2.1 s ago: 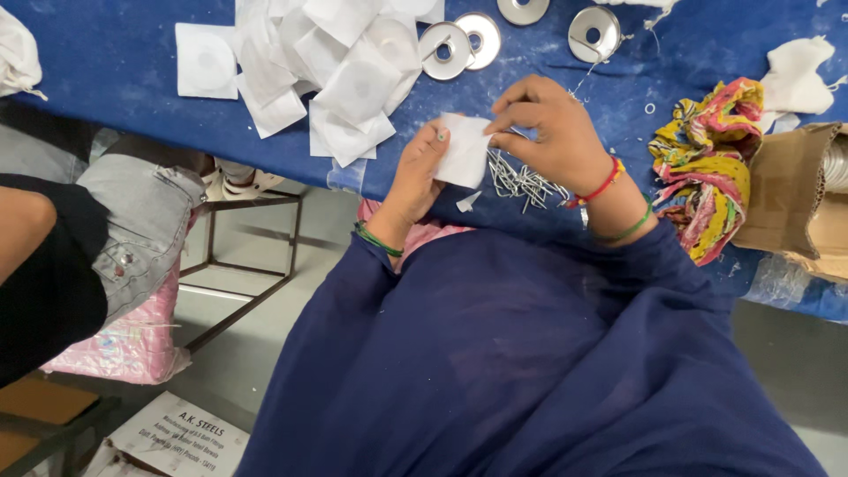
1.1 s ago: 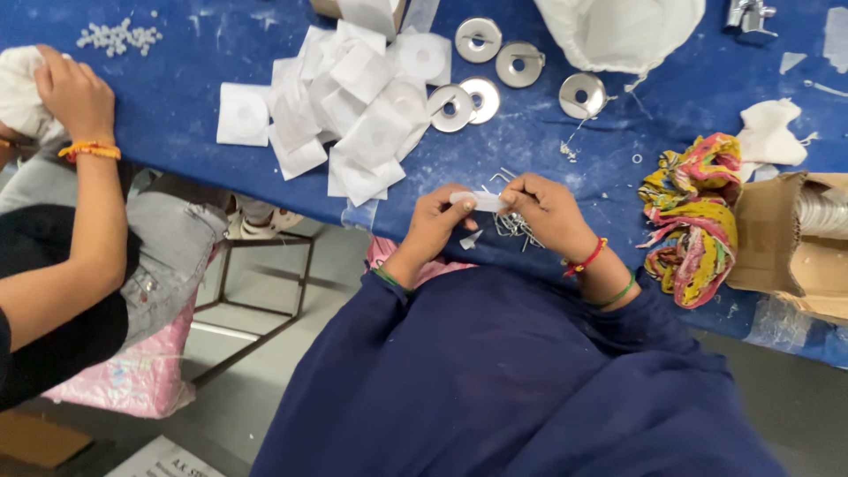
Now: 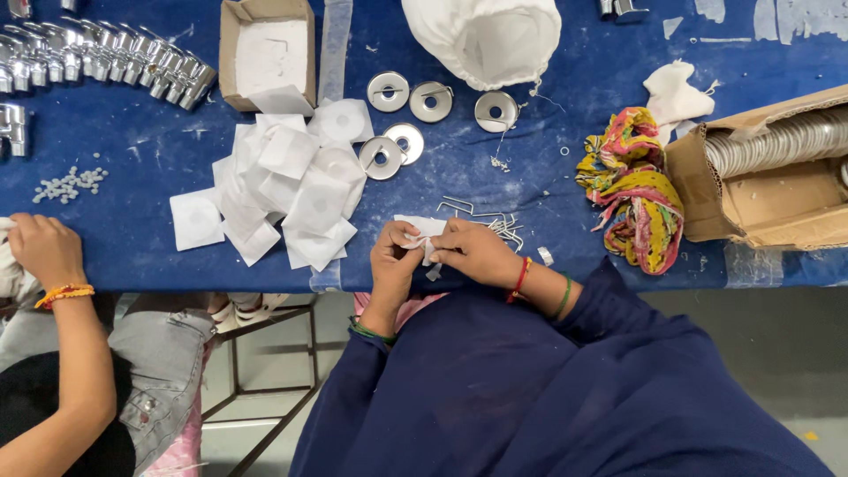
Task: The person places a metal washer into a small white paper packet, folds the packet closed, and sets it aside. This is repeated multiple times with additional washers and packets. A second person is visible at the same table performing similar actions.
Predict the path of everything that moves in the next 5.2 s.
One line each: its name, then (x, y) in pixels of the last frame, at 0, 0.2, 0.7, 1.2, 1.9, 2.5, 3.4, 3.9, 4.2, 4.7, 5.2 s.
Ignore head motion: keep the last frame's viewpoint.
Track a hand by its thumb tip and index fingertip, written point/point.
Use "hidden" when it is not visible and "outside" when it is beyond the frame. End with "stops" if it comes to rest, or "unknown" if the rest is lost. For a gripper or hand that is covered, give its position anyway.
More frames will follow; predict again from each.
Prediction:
white paper packet: (421, 232) (421, 231) (429, 229) (421, 235) (393, 236) (356, 216) (272, 227) stops
left hand: (423, 247)/(410, 248) (424, 249)/(410, 250) (427, 244)/(430, 241) (436, 257)/(426, 245) (408, 242)/(411, 223) (346, 215)/(352, 206) (406, 233)/(396, 211) (413, 234)/(411, 222) (416, 238)/(416, 229) stops
right hand: (436, 257)/(429, 246) (434, 253)/(429, 246) (444, 240)/(454, 231) (451, 232)/(429, 223) (444, 225)/(426, 214) (461, 198)/(466, 194) (472, 175)/(475, 172) (483, 118)/(482, 98) (469, 78)/(466, 49) (455, 79)/(452, 46) (449, 91)/(448, 53)

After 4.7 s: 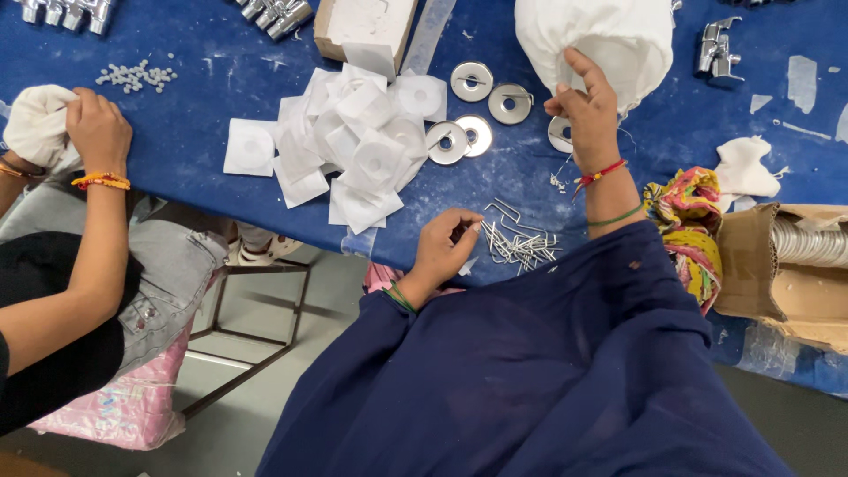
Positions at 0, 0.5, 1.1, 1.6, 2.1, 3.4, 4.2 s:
white paper packet: hidden hidden (503, 196) (479, 222) (463, 188) (481, 219) (474, 208)
round metal washer: (445, 142) (445, 142) (445, 142) (445, 142) (445, 142) (445, 142) (522, 175)
left hand: (476, 226)/(478, 219) (477, 223)/(479, 216) (460, 217)/(470, 201) (465, 212)/(444, 175) (458, 211)/(457, 197) (465, 210)/(460, 209) (449, 200)/(448, 209)
right hand: (562, 87)/(568, 54) (555, 96)/(564, 59) (498, 248)/(485, 221) (490, 265)/(481, 253) (504, 213)/(510, 180) (490, 125)/(494, 123) (548, 162)/(557, 168)

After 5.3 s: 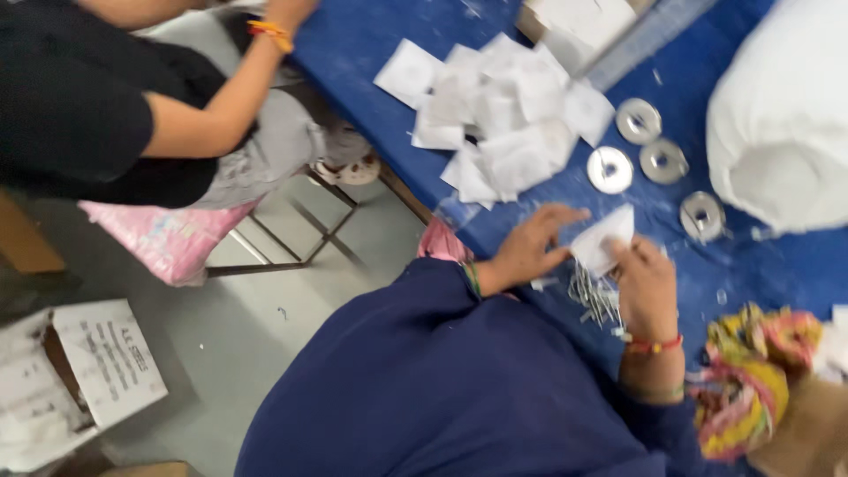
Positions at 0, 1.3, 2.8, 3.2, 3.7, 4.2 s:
white paper packet: (603, 240) (600, 242) (596, 251) (644, 205) (527, 150) (527, 150)
left hand: (576, 251)/(586, 215) (574, 253)/(584, 242) (569, 247)/(574, 239) (574, 250)/(577, 242) (572, 257)/(576, 251) (569, 262)/(572, 257)
right hand: (614, 244)/(608, 240) (616, 256)/(614, 253) (623, 259)/(626, 251) (691, 225)/(690, 223) (589, 162)/(596, 145) (751, 215)/(771, 200)

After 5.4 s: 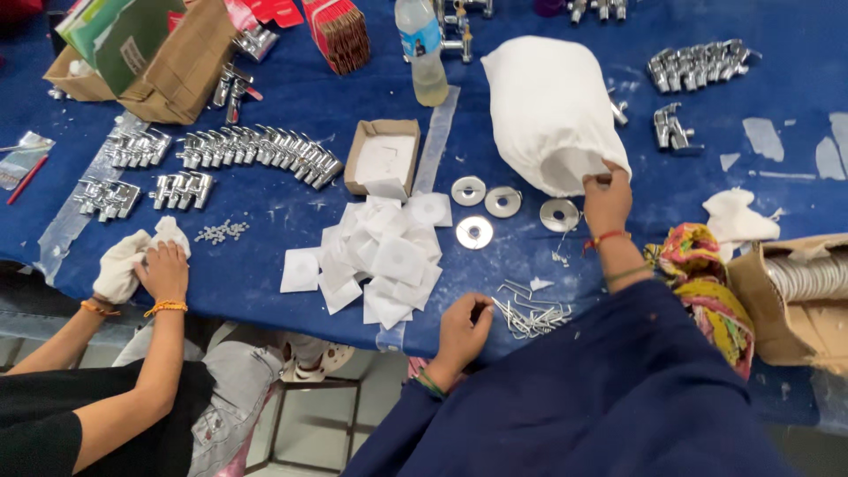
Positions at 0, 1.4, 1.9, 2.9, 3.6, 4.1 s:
white paper packet: hidden (514, 313) (530, 311) (498, 284) (492, 306) (489, 309)
left hand: (490, 307)/(488, 303) (508, 305)/(506, 301) (509, 313)/(507, 304) (497, 296)/(495, 283) (480, 308)/(478, 301) (475, 311)/(475, 304)
right hand: (585, 175)/(603, 159) (523, 308)/(524, 290) (540, 282)/(550, 289) (525, 287)/(532, 281) (510, 311)/(511, 305) (513, 325)/(508, 299)

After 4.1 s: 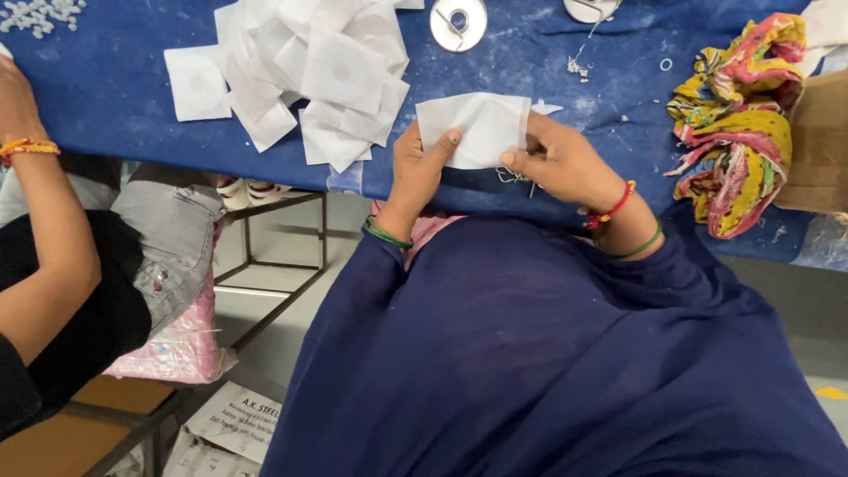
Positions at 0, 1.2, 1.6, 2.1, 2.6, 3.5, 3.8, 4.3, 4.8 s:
white paper packet: (474, 129) (467, 113) (471, 110) (440, 87) (495, 96) (469, 107) (466, 119) (459, 106) (460, 117)
round metal washer: (591, 4) (549, 56) (524, 73) (499, 91) (512, 86) (541, 77) (561, 79) (521, 84) hidden
left hand: (454, 131)/(454, 118) (448, 117)/(407, 69) (448, 113)/(425, 66) (448, 118)/(438, 117) (460, 120)/(447, 94) (448, 108)/(448, 101) (443, 106)/(447, 104) (437, 95)/(444, 96) (463, 129)/(459, 102)
right hand: (506, 155)/(501, 115) (592, 55)/(575, 59) (533, 85)/(528, 94) (547, 57)/(535, 76) (526, 90)/(522, 87) (560, 84)/(550, 78) (580, 87)/(572, 80) (535, 98)/(541, 63) (498, 110)/(500, 103)

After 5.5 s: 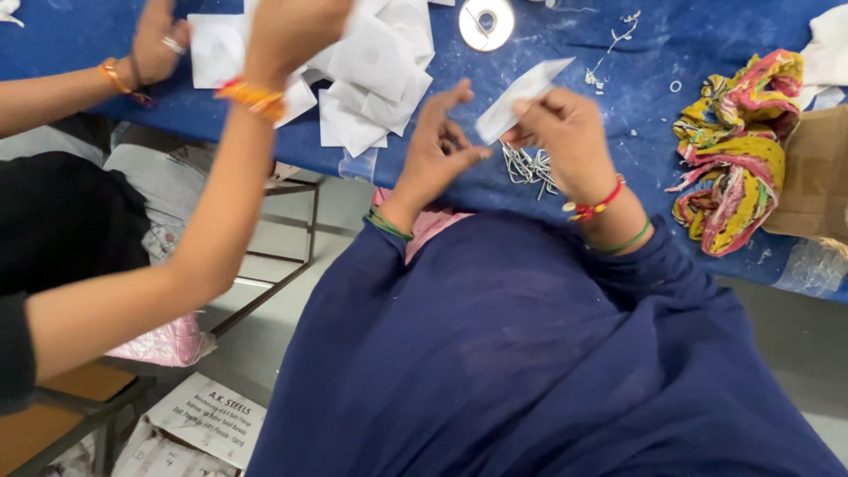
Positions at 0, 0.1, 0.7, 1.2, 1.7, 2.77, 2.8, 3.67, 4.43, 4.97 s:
white paper packet: (523, 101) (481, 128) (479, 135) (473, 125) (471, 121) (484, 121) (481, 120) (356, 37) (371, 49) (371, 49)
left hand: (481, 158)/(463, 94) (478, 149)/(477, 106) (465, 130)/(473, 124) (462, 142)/(467, 127) (458, 140)/(470, 119) (454, 136)/(453, 126) (450, 136)/(452, 125) (458, 132)/(456, 123) (453, 129)/(453, 122) (444, 131)/(427, 80)
right hand: (523, 104)/(513, 109) (495, 130)/(486, 132) (509, 124)/(492, 121) (500, 123)/(496, 116) (482, 136)/(480, 129) (491, 140)/(458, 118) (489, 143)/(458, 120) (409, 34)/(387, 13) unknown

